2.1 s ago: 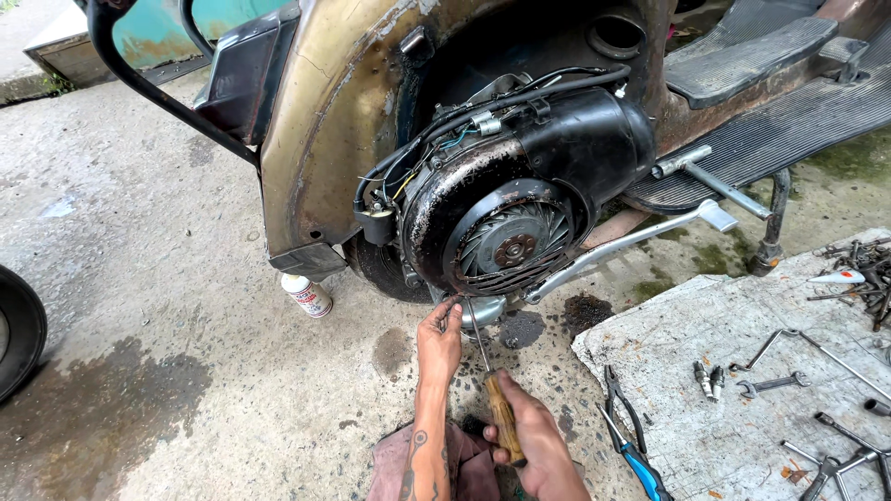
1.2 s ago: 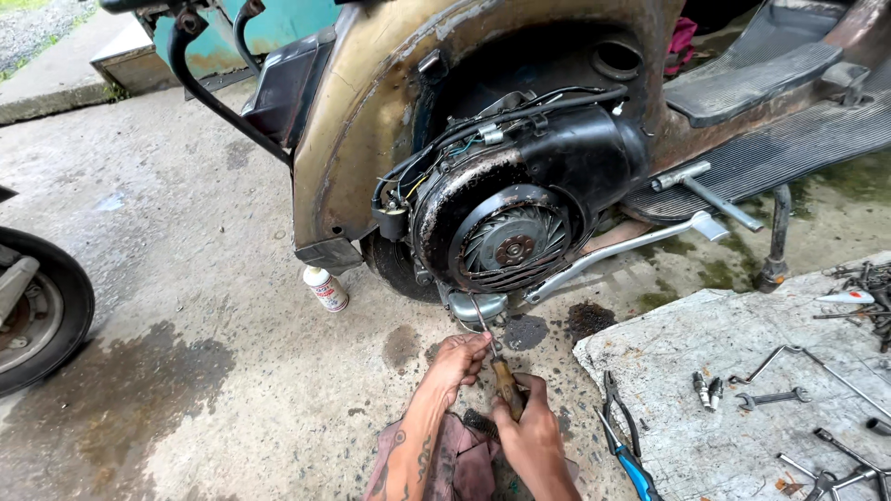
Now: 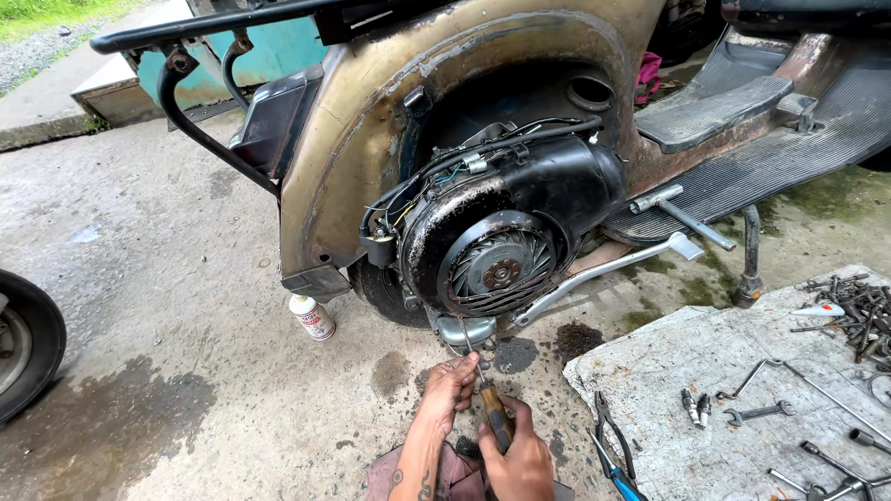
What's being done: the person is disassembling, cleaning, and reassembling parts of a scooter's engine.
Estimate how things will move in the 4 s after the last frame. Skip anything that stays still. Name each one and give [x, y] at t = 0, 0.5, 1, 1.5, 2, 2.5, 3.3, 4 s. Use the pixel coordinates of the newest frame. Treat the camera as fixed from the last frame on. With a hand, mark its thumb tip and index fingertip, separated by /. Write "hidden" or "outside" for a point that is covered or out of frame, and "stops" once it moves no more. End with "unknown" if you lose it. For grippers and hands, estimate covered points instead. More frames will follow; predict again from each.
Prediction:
right hand: [482, 430]/[505, 402] [500, 412]/[490, 405] [512, 405]/[487, 397] [486, 413]/[489, 396] [481, 422]/[494, 410] [504, 411]/[496, 411] [491, 420]/[492, 419] [474, 427]/[492, 414]

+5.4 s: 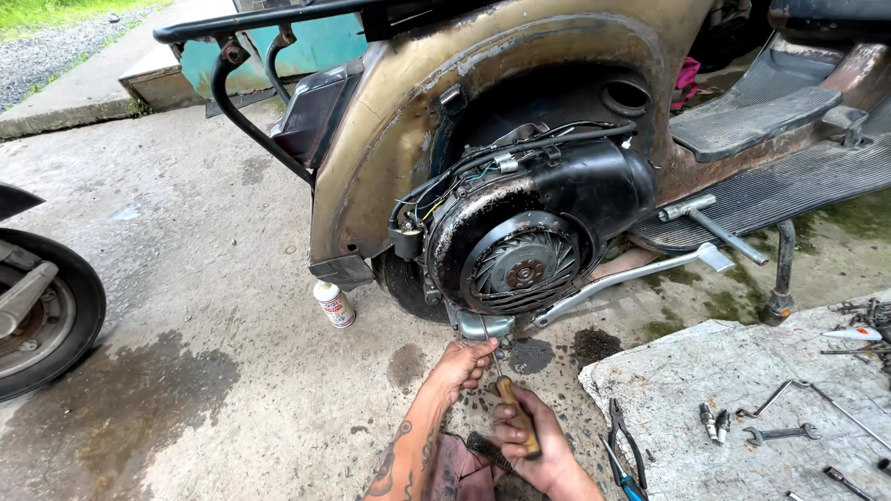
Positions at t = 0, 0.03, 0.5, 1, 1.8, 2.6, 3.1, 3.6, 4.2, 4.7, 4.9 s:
left hand: [497, 343]/[493, 356] [498, 342]/[494, 355] [494, 338]/[493, 351] [491, 331]/[486, 345] [496, 339]/[495, 351] [497, 342]/[493, 354] [501, 347]/[494, 360] [503, 347]/[494, 363] [502, 339]/[495, 360] [472, 332]/[473, 359] [474, 336]/[473, 363]

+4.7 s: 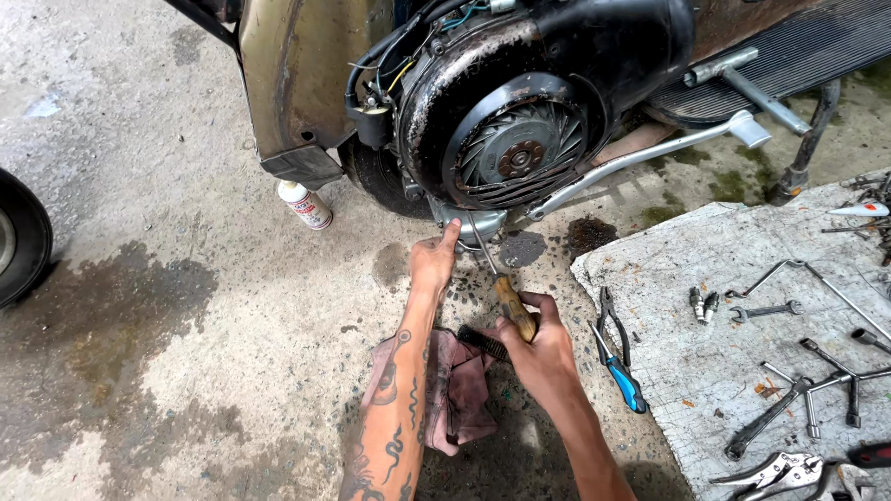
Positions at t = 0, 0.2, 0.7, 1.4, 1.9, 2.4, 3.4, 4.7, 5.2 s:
left hand: [457, 227]/[458, 256] [459, 232]/[459, 261] [459, 242]/[453, 264] [468, 239]/[458, 254] [460, 236]/[427, 218] [467, 237]/[451, 216] [465, 237]/[443, 222] stops
right hand: [505, 330]/[521, 311] [517, 303]/[515, 303] [524, 314]/[517, 316] [489, 265]/[493, 248] [479, 276]/[487, 241] [514, 316]/[523, 303] [502, 312]/[510, 289] [506, 308]/[508, 299] [508, 307]/[508, 301]

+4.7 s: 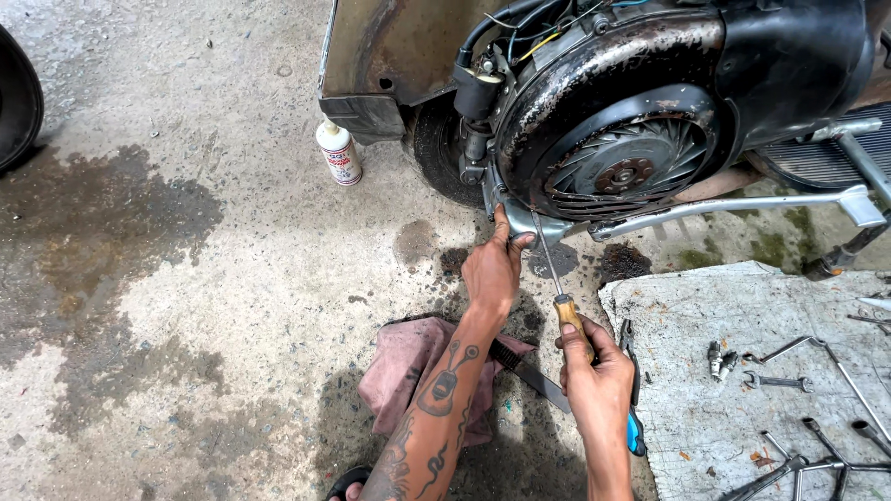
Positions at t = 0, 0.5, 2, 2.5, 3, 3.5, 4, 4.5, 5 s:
right hand: [568, 328]/[567, 318] [568, 327]/[564, 318] [575, 329]/[556, 311] [581, 319]/[584, 321] [585, 316]/[588, 314] [576, 323]/[579, 320] [587, 321]/[597, 317] [567, 322]/[569, 314] [575, 328]/[565, 322]

